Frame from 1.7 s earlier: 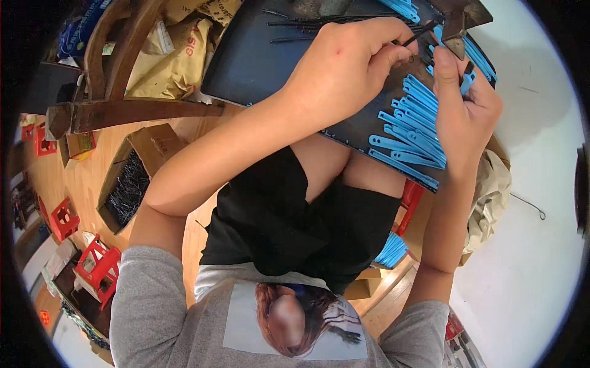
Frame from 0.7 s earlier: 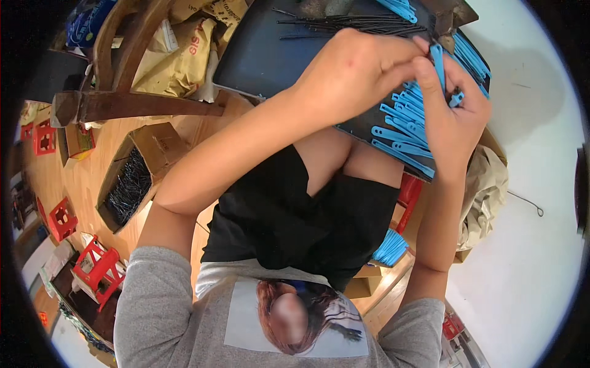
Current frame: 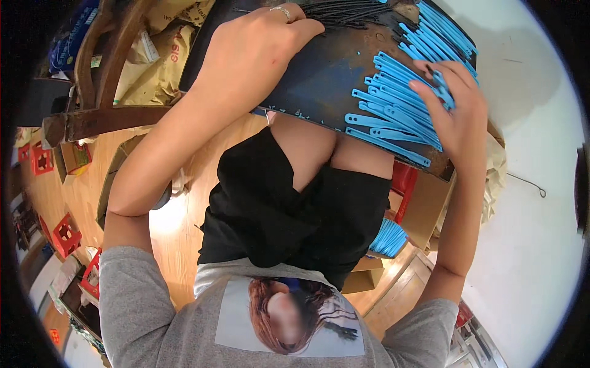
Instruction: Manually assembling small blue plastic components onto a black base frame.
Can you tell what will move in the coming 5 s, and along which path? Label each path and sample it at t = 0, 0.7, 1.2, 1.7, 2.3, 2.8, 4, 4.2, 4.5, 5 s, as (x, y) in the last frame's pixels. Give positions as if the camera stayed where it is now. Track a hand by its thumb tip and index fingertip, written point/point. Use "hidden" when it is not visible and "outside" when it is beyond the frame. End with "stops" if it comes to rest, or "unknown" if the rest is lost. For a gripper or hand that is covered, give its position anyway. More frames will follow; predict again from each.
bunch of blue and black plastic pieces: (442, 90) (445, 97) (437, 72) (444, 65) (457, 68) (459, 93) (423, 75) (432, 83) (440, 80) (431, 89)
thin black rod: hidden hidden (380, 2) (387, 7) (410, 12) (435, 38) hidden hidden hidden hidden
blue plastic strip: hidden (430, 66) (421, 40) (418, 32) (425, 24) (444, 57) hidden hidden hidden hidden
left hand: (307, 24)/(312, 12) (296, 12)/outside outside (377, 2)/outside (390, 6)/(379, 1) (420, 67)/(418, 58) (278, 16)/(279, 9) (298, 11)/(298, 3) (369, 4)/outside (380, 11)/outside
right hand: (425, 87)/(432, 73) (437, 101)/(433, 67) (417, 60)/(418, 40) (422, 47)/(422, 45) (423, 43)/(431, 42) (426, 55)/(432, 59) (422, 87)/(418, 61) (429, 88)/(422, 53) (424, 73)/(422, 36) (416, 73)/(418, 37)

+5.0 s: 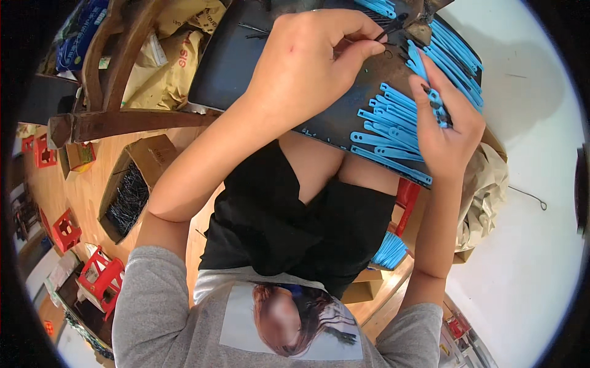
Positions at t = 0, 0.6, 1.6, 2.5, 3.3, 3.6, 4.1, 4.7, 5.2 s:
bunch of blue and black plastic pieces: (437, 106) (438, 86) (449, 139) (464, 123) (433, 86) (440, 88) (449, 94) (453, 87) (456, 87)
thin black rod: hidden hidden hidden hidden hidden hidden (369, 12) (406, 39) (406, 40)
left hand: (390, 28)/(383, 17) (395, 27)/(384, 22) (341, 72)/(343, 67) (302, 36)/(314, 28) (302, 46)/(304, 38) (314, 44)/(315, 44) (357, 5)/outside (390, 62)/(402, 53) (395, 65)/(407, 57)
right hand: (423, 89)/(426, 54) (431, 76)/(438, 56) (436, 126)/(447, 122) (453, 122)/(463, 111) (431, 94)/(433, 72) (437, 97)/(436, 72) (428, 88)/(436, 64) (430, 72)/(441, 56) (433, 73)/(446, 54)

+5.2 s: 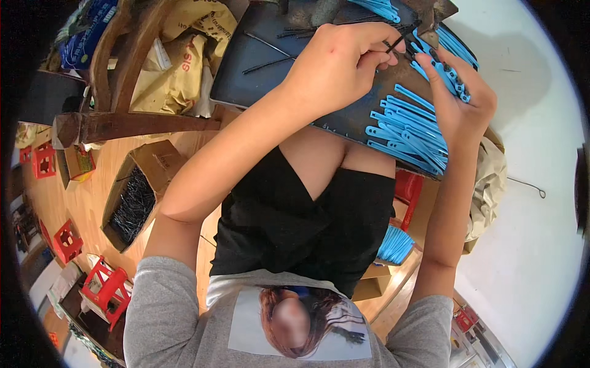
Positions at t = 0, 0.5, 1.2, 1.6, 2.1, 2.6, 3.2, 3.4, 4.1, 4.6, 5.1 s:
bunch of blue and black plastic pieces: (452, 80) (460, 99) (419, 92) (447, 110) (443, 88) (447, 81) (495, 144) (466, 114) (422, 93) (434, 83) (449, 88)
thin black rod: (401, 38) (430, 56) hidden hidden hidden hidden hidden hidden hidden hidden hidden
thin black rod: hidden hidden hidden hidden (399, 29) (405, 26) (503, 86) hidden hidden hidden hidden
blue plastic strip: hidden hidden hidden (426, 73) (421, 47) (425, 46) (495, 106) hidden hidden hidden hidden
thin black rod: hidden hidden hidden hidden hidden hidden hidden hidden hidden (392, 22) (404, 22)
left hand: (392, 62)/(403, 54) (403, 86)/(413, 79) (282, 57)/(300, 49) (340, 23)/(340, 14) (380, 29)/(385, 24) (383, 28)/(389, 23) (368, 98)/(375, 84) (284, 57)/(296, 47) (361, 38)/(367, 28) (374, 21)/(373, 15) (389, 20)/(385, 16)
right hand: (428, 68)/(440, 49) (425, 80)/(434, 64) (429, 104)/(429, 87) (442, 117)/(434, 71) (431, 84)/(433, 47) (437, 79)/(440, 55) (460, 104)/(466, 95) (455, 108)/(461, 101) (424, 112)/(421, 82) (426, 86)/(422, 46) (438, 90)/(435, 49)

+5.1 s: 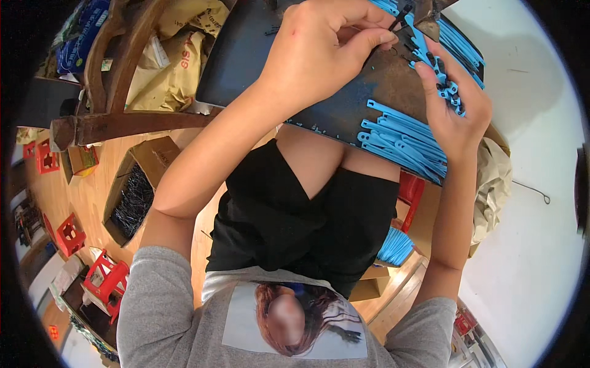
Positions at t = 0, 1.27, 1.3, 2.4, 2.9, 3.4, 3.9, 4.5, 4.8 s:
bunch of blue and black plastic pieces: (445, 86) (458, 122) (465, 121) (392, 93) (421, 85) (422, 81) (436, 80) (443, 89) (441, 89)
thin black rod: hidden hidden hidden (341, 19) (363, 11) (375, 14) (387, 14) (403, 16) (403, 23)
left hand: (383, 18)/(380, 14) (368, 71)/(371, 62) (361, 64)/(364, 54) (337, 16)/(331, 10) (367, 19)/(365, 8) (360, 20)/(359, 15) (369, 19)/(368, 17) (385, 19)/(384, 15) (384, 23)/(382, 19)
right hand: (434, 88)/(431, 47) (425, 106)/(429, 85) (434, 101)/(443, 85) (404, 113)/(393, 84) (411, 92)/(415, 64) (426, 89)/(419, 47) (438, 90)/(432, 43) (444, 96)/(443, 56) (444, 98)/(442, 58)

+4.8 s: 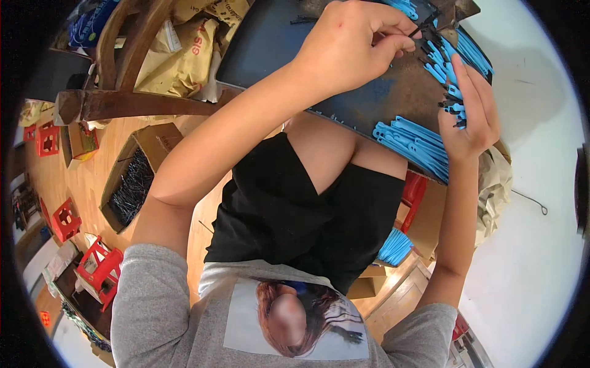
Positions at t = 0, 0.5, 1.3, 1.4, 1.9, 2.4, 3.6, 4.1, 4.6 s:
bunch of blue and black plastic pieces: (454, 93) (451, 89) (430, 78) (433, 78) (427, 71) (495, 121) (425, 84) hidden hidden
thin black rod: (422, 26) (419, 22) (405, 16) (409, 17) (395, 40) hidden hidden hidden hidden
bundle of thin black rods: (378, 18) (378, 18) (378, 18) (378, 18) (378, 18) (378, 18) (378, 18) (310, 24) (289, 28)
left hand: (404, 23)/(403, 20) (402, 21)/(399, 17) (402, 44)/(406, 36) (406, 43)/(410, 36) (400, 54)/(402, 52) (356, 67)/(359, 59) (352, 63)/(351, 56) (380, 47)/(382, 40) (347, 38)/(344, 24)
right hand: (455, 102)/(457, 63) (451, 95)/(454, 55) (445, 88)/(438, 49) (448, 89)/(442, 50) (425, 76)/(429, 50) (484, 92)/(487, 92) (418, 97)/(429, 73) (388, 122)/(389, 109) (381, 112)/(384, 101)

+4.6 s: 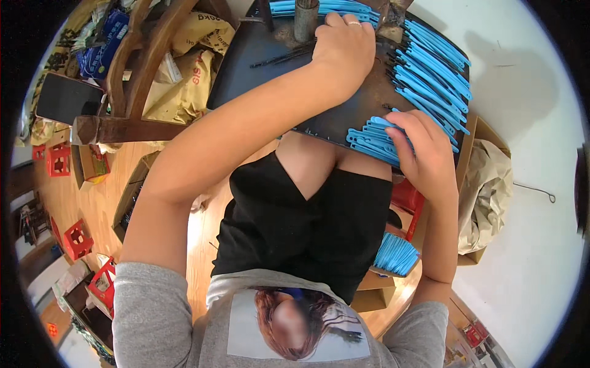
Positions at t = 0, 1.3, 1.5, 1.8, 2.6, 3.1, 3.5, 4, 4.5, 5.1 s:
bundle of thin black rods: (300, 53) (318, 50) (308, 51) (238, 46) (285, 45) (317, 67) (314, 85) (308, 38) (357, 35) (371, 35)
blue plastic strip: hidden (459, 113) (466, 118) (477, 139) (469, 138) (436, 105) (419, 107) (403, 86) (409, 50) (421, 49)
left hand: (356, 60)/(353, 46) (305, 63)/(312, 50) (304, 57)/(312, 45) (292, 62)/(270, 60) (326, 51)/(308, 57) (315, 75)/(327, 59) (300, 85)/(317, 75) (323, 60)/(319, 48) (382, 55)/(385, 53) (385, 38)/(384, 38)
right hand: (396, 136)/(399, 126) (455, 120)/(461, 104) (463, 127)/(472, 112) (469, 148)/(482, 130) (460, 143)/(468, 124) (435, 117)/(436, 102) (417, 119)/(419, 103) (408, 103)/(410, 91) (414, 67)/(416, 54) (430, 72)/(432, 63)

